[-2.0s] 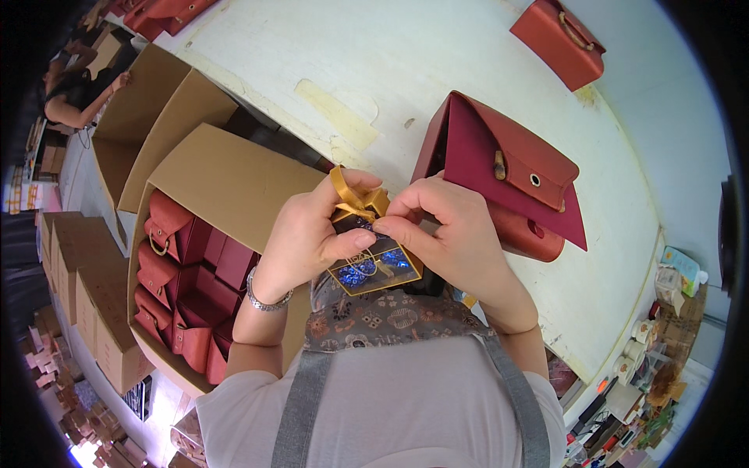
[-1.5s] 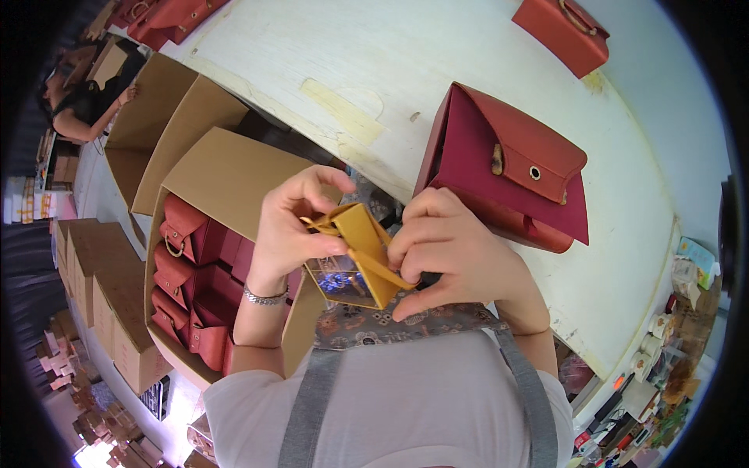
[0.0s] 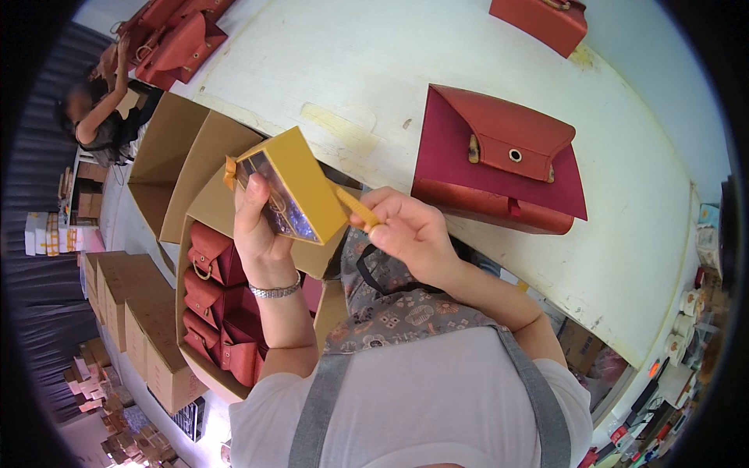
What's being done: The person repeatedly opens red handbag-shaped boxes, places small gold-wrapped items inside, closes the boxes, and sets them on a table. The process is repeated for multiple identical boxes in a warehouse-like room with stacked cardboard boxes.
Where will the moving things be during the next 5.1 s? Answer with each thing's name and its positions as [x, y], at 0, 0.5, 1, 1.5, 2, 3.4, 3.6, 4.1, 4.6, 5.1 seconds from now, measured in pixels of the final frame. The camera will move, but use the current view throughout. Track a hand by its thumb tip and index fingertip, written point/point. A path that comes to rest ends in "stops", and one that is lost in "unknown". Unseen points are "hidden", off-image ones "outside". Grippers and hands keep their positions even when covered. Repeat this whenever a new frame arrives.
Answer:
gold candy box with clear lid: [290, 187] [278, 253] [306, 181] [315, 187] [307, 193] [522, 289] [536, 280] [524, 73] [472, 81] [477, 92]
red handbag-shaped box: [497, 160] [497, 160] [497, 160] [497, 160] [497, 160] [497, 160] [498, 158] [497, 158] [490, 184] [486, 174]
gold ribbon with bow: [357, 208] [334, 214] [368, 195] [383, 189] [362, 221] [545, 280] stops
left hand: [246, 181]/[273, 153] [264, 192]/[269, 196] [267, 164]/[291, 150] [296, 177]/[285, 157] [294, 183]/[280, 167] [411, 161]/[437, 119] [429, 135]/[450, 115] [453, 215]/[458, 187] [473, 182]/[459, 142] [459, 173]/[453, 157]
right hand: [372, 231]/[367, 223] [375, 240]/[369, 233] [382, 216]/[367, 217] [398, 202]/[386, 203] [373, 220]/[359, 225] [541, 306]/[541, 273] [552, 291]/[553, 265] [544, 110]/[557, 67] [491, 105]/[493, 64] [492, 114]/[498, 75]

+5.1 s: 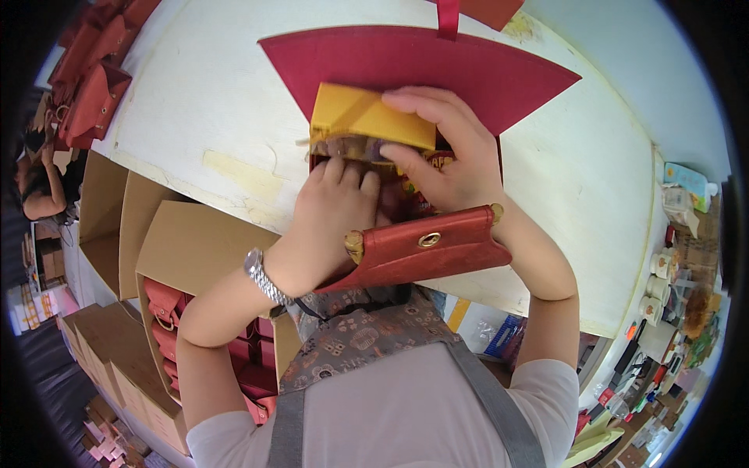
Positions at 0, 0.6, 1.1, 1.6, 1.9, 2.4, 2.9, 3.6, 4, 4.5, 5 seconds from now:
gold candy box with clear lid: [367, 124] [356, 175] hidden hidden hidden [367, 157] [367, 157] [367, 157] hidden hidden hidden
red handbag-shaped box: [406, 193] [405, 203] [414, 227] [406, 218] [413, 214] [415, 232] [425, 214] [413, 221] [409, 224] [409, 224] [413, 203]
left hand: [372, 206]/[362, 188] [362, 242]/[372, 215] [347, 235]/[356, 207] [347, 214]/[352, 169] [338, 214]/[343, 180] [323, 158]/[282, 124] [360, 95]/[310, 67] [311, 133]/[280, 141] [353, 226]/[345, 198] [329, 218]/[374, 191] [359, 181]/[351, 121]
right hand: [391, 148]/[389, 101] [400, 191]/[382, 163] [444, 219]/[429, 200] [483, 219]/[479, 181] [461, 246]/[464, 195] [470, 371]/[460, 377] [454, 379]/[433, 355] [430, 374]/[420, 348] [428, 376]/[418, 356] [439, 364]/[432, 326] [445, 143]/[437, 121]

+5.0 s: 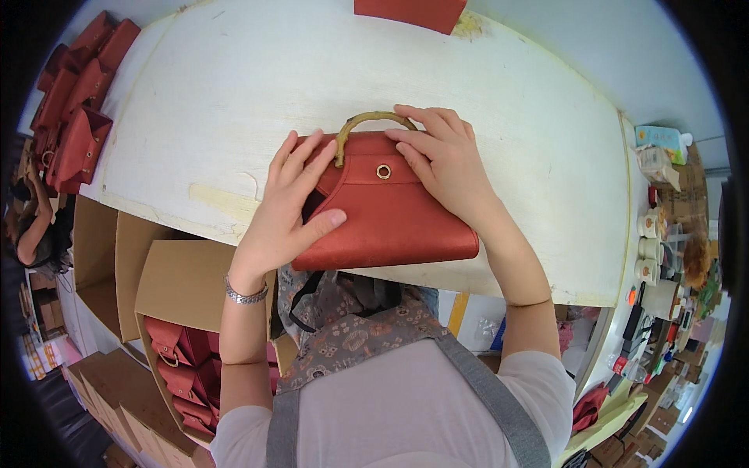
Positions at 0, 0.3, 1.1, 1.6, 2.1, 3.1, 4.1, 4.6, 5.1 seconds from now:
red handbag-shaped box: [384, 205] [381, 199] [486, 92] [524, 47] [524, 46] [524, 46] [524, 46] [515, 41] [520, 33]
red handbag-shaped box: [410, 12] [410, 12] [410, 12] outside outside [388, 22] outside outside [422, 0]
left hand: [331, 191]/[317, 138] [317, 230]/[280, 155] [428, 72]/[419, 56] outside [357, 26]/[353, 13] [366, 78]/[358, 48] [322, 45]/[299, 21] [407, 16]/[359, 2] [337, 91]/[310, 43]
right hand: [405, 145]/[395, 126] [438, 179]/[450, 125] [468, 131]/[486, 80] [496, 50]/[510, 22] [438, 36]/outside [420, 59]/[398, 43] [401, 26]/outside [533, 41]/[558, 43] [534, 21]/[541, 13]

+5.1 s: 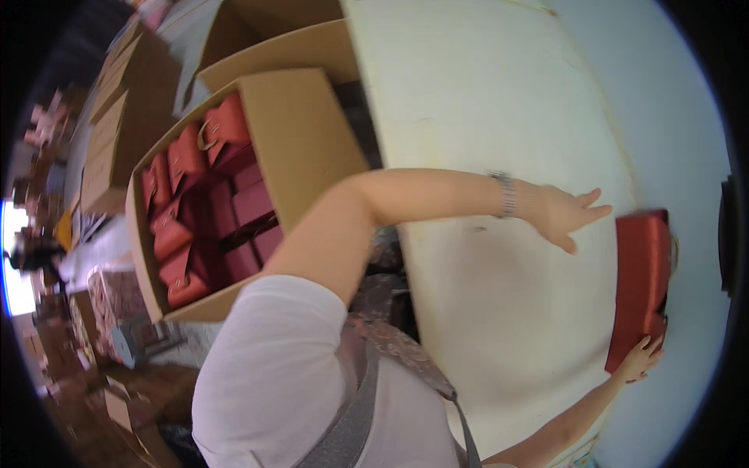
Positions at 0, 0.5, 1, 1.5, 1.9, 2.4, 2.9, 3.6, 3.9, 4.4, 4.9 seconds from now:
red handbag-shaped box: [229, 133] [237, 123] [217, 122] [388, 172] [514, 302] [521, 296] [497, 314] [510, 308] [495, 295] [496, 280] [501, 313]
left hand: [568, 241]/[598, 198] [224, 150]/[206, 143] [176, 81]/[189, 87] [412, 402]/[440, 355] [628, 309]/[635, 294] [560, 202]/[540, 221] [400, 369]/[420, 359] [448, 276]/[477, 225] [491, 149]/[486, 154] [522, 174]/[531, 163] [466, 251]/[514, 209]
right hand: [648, 340]/[656, 341] [607, 226]/[611, 211] [533, 245]/[533, 231] [427, 291]/[521, 206] [569, 330]/[571, 312] [590, 306]/[586, 292] [587, 266]/[588, 257] [490, 369]/[518, 357] [489, 399]/[502, 388] [501, 377]/[490, 379] [547, 342]/[567, 334]

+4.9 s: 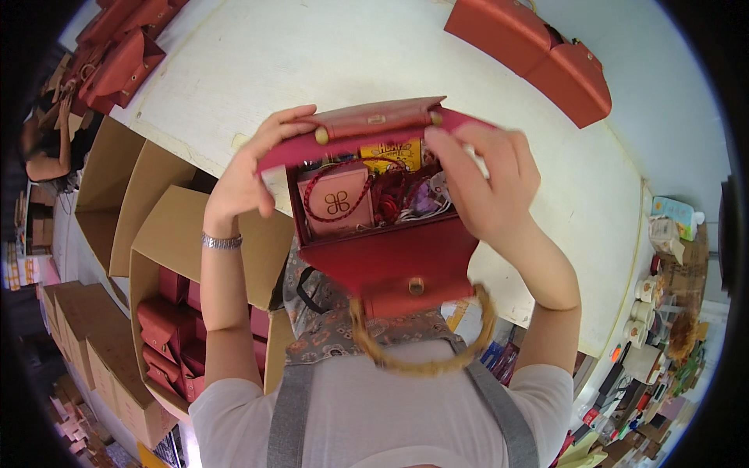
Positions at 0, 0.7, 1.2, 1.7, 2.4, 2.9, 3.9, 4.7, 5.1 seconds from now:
red handbag-shaped box: [374, 193] [377, 176] stops
gold candy box with clear lid: [328, 161] [311, 152] [315, 152] [312, 122] [449, 98] [437, 338] [413, 277] [413, 259] [428, 288]
gold ribbon with bow: hidden hidden hidden hidden [276, 113] [295, 208] [432, 221] [427, 233] [452, 247]
left hand: [283, 191]/[313, 125] [307, 61]/[269, 46] [311, 59]/[274, 50] [301, 62]/[299, 57] [331, 160]/[168, 77] [253, 203]/[272, 185] [398, 255]/[400, 195] [427, 259]/[414, 220] [425, 281]/[414, 192]
right hand: [445, 167]/[437, 142] [320, 159]/[331, 148] [332, 170]/[338, 162] [333, 114]/[347, 117] [477, 171]/[511, 116] [507, 204]/[462, 145] [435, 300]/[427, 308] [415, 302]/[395, 303] [464, 263]/[455, 246]

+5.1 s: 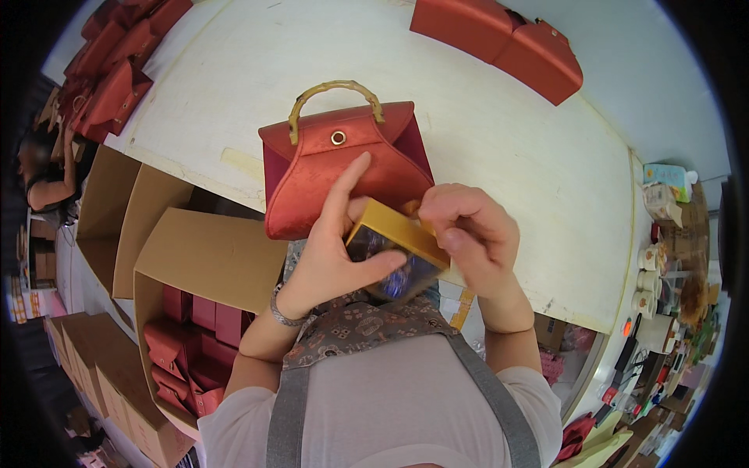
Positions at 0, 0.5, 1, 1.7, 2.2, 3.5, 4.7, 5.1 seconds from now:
gold candy box with clear lid: [396, 252] [397, 290] [413, 240] [391, 241] [368, 271] [302, 131] [303, 144] [309, 152]
gold ribbon with bow: [421, 218] [429, 224] [415, 205] [358, 214] [325, 234] [377, 174] [370, 180] [362, 187]
left hand: [402, 256]/[382, 174] [404, 295]/[413, 200] [418, 263]/[412, 189] [398, 239]/[353, 138] [365, 279]/[362, 134] [294, 93]/[290, 77] [267, 119]/[285, 106] [313, 139]/[253, 122]
right hand: [435, 231]/[421, 213] [445, 228]/[455, 213] [438, 221]/[435, 209] [407, 253]/[430, 233] [397, 285]/[410, 272] [407, 206]/[394, 195] [380, 204]/[368, 193] [370, 201]/[361, 193]

